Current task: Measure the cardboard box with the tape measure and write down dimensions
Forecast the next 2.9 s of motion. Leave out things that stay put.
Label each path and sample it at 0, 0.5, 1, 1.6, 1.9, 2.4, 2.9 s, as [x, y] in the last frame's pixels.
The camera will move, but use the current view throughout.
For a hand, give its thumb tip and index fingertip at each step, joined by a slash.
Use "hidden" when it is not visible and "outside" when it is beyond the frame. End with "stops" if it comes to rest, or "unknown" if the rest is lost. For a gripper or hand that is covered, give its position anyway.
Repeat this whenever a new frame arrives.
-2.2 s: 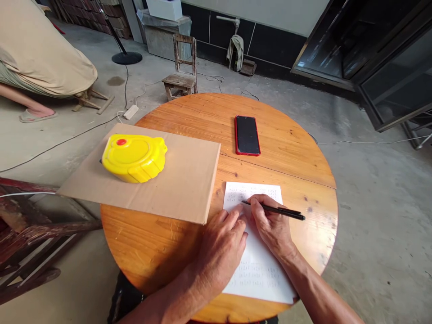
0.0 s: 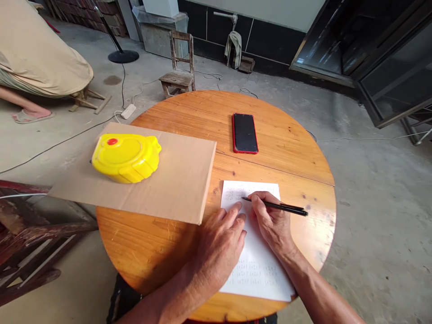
black pen: [275, 205] [274, 206] [274, 206] [287, 204] [280, 219] [272, 226] [272, 226]
left hand: [239, 229]/[245, 222] [239, 228]/[245, 222] [239, 228]/[246, 221] [238, 228]/[246, 219] [237, 242]/[243, 230] [230, 294]/[245, 268] [233, 297]/[246, 273]
right hand: [254, 196]/[250, 201] [254, 197]/[249, 202] [255, 198]/[249, 202] [264, 190]/[258, 190] [273, 207]/[259, 196] [294, 238]/[275, 219] [280, 240]/[266, 228]

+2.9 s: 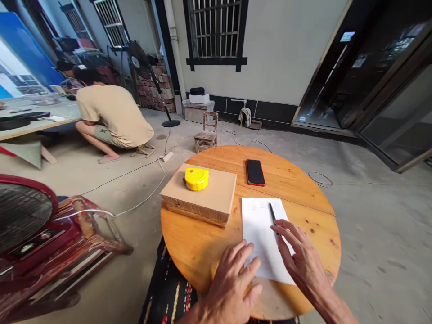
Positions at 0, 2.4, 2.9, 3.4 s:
yellow tape measure: [196, 179] outside outside [319, 285]
left hand: [251, 279]/[258, 259] outside outside [146, 207]/[149, 219]
right hand: [280, 237]/[271, 229] outside unknown

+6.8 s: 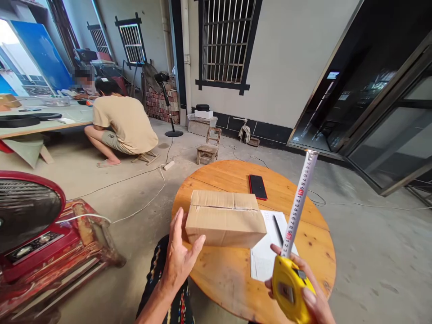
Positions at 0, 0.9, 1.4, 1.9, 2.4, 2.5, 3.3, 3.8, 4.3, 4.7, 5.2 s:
black pen: [279, 233] [279, 233] [279, 233] [279, 233] [279, 233] [279, 233] [280, 234] [281, 235] [294, 241] [349, 254] [312, 244]
yellow tape measure: [292, 288] [248, 261] [233, 269] [234, 273] [249, 276] [243, 261] [215, 186] stops
brown cardboard box: [225, 218] [213, 199] [213, 198] [213, 198] [213, 198] [213, 198] [216, 200] [210, 194] stops
left hand: [200, 232]/[182, 209] [196, 212]/[193, 199] [194, 210]/[193, 199] [193, 210]/[192, 199] [177, 208]/[178, 203] [187, 215]/[188, 210] [189, 207]/[183, 197] [199, 219]/[189, 202] [266, 270]/[275, 256] [260, 275]/[270, 261] [269, 261]/[275, 253]
right hand: [303, 283]/[281, 254] [249, 233]/[234, 238] [238, 236]/[214, 252] [240, 246]/[223, 253] [246, 295]/[238, 247] [240, 283]/[235, 239] [236, 192]/[238, 184] [278, 221]/[274, 220] [300, 238]/[289, 231] [342, 249]/[335, 244] [303, 234]/[295, 232]

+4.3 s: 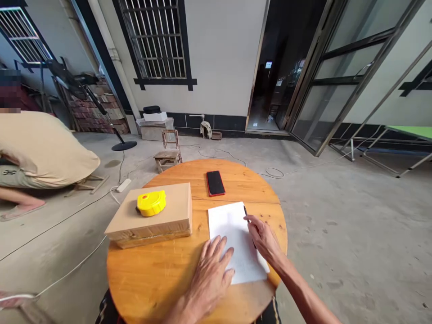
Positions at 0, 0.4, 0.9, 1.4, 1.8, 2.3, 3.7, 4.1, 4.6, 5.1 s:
black pen: [250, 227] [284, 227] [259, 227] [243, 216] stops
left hand: [228, 270]/[235, 250] [222, 278]/[230, 259] [227, 261]/[233, 248] [227, 244]/[231, 236] [227, 242]/[230, 233] stops
right hand: [252, 223]/[244, 219] [277, 226]/[273, 222] [249, 221]/[244, 221] [231, 214]/[230, 219] stops

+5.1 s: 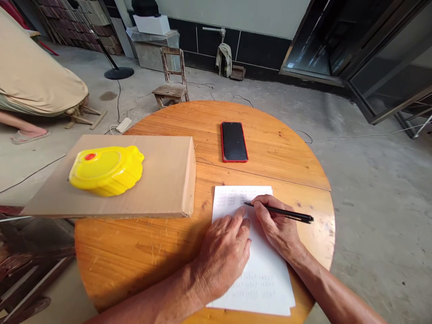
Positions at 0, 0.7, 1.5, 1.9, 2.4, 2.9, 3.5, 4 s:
black pen: [279, 212] [277, 211] [281, 211] [281, 209] [286, 209] [282, 209] [282, 210] [293, 206]
right hand: [257, 203]/[253, 207] [256, 203]/[252, 208] [259, 203]/[254, 206] [259, 202]/[254, 207] [262, 200]/[260, 208] [260, 202]/[256, 207] [260, 203]/[256, 208] [268, 197]/[265, 205]

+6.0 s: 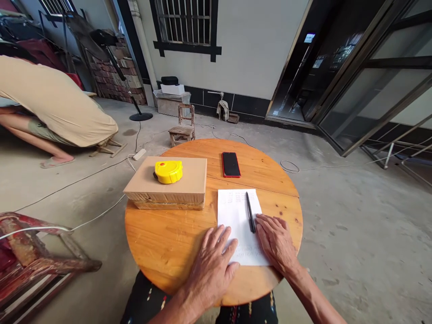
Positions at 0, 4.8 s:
yellow tape measure: [168, 171] [238, 186]
brown cardboard box: [168, 183] [189, 193]
left hand: [234, 261]/[238, 243] [143, 199]/[140, 186]
right hand: [260, 225]/[253, 220] [228, 176]/[215, 189]

